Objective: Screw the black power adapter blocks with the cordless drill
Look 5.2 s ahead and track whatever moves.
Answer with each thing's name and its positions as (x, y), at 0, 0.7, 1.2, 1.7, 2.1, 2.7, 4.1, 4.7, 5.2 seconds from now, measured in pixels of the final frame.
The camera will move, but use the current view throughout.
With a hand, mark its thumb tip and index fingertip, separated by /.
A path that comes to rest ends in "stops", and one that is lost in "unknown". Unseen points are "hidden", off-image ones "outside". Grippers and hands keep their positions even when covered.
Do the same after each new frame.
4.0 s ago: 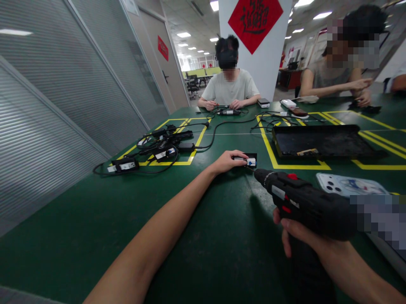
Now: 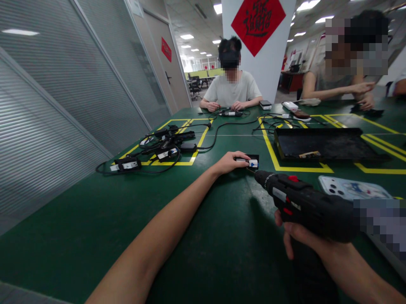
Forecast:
right hand: (281, 222)/(277, 221) (281, 219)/(274, 213) (280, 218)/(277, 215) (280, 218)/(278, 213) (281, 217)/(278, 202) (278, 217)/(277, 204) (280, 216)/(277, 199) stops

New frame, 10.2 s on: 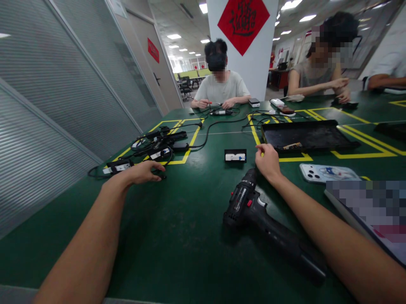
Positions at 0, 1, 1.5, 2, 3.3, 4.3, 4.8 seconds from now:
white module with blue switch: (235, 157) (238, 141) (237, 151) (227, 153) hidden hidden (114, 196)
black adapter housing: (235, 152) (229, 154) (201, 167) (113, 207) (113, 207) (113, 207) (126, 202)
left hand: (164, 177)/(166, 168) (232, 162)/(229, 152) unknown
right hand: (253, 150)/(255, 144) (240, 149)/(241, 143) (240, 153)/(241, 148) (229, 156)/(229, 150) (216, 174)/(216, 167) stops

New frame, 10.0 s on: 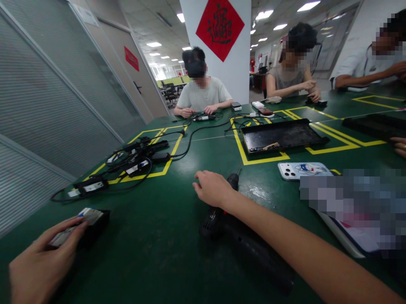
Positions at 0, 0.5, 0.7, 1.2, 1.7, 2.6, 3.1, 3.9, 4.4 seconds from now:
white module with blue switch: hidden (99, 212) (143, 189) (213, 157) (210, 162) stops
black adapter housing: hidden (109, 218) (152, 193) (213, 167) (212, 167) (213, 170) stops

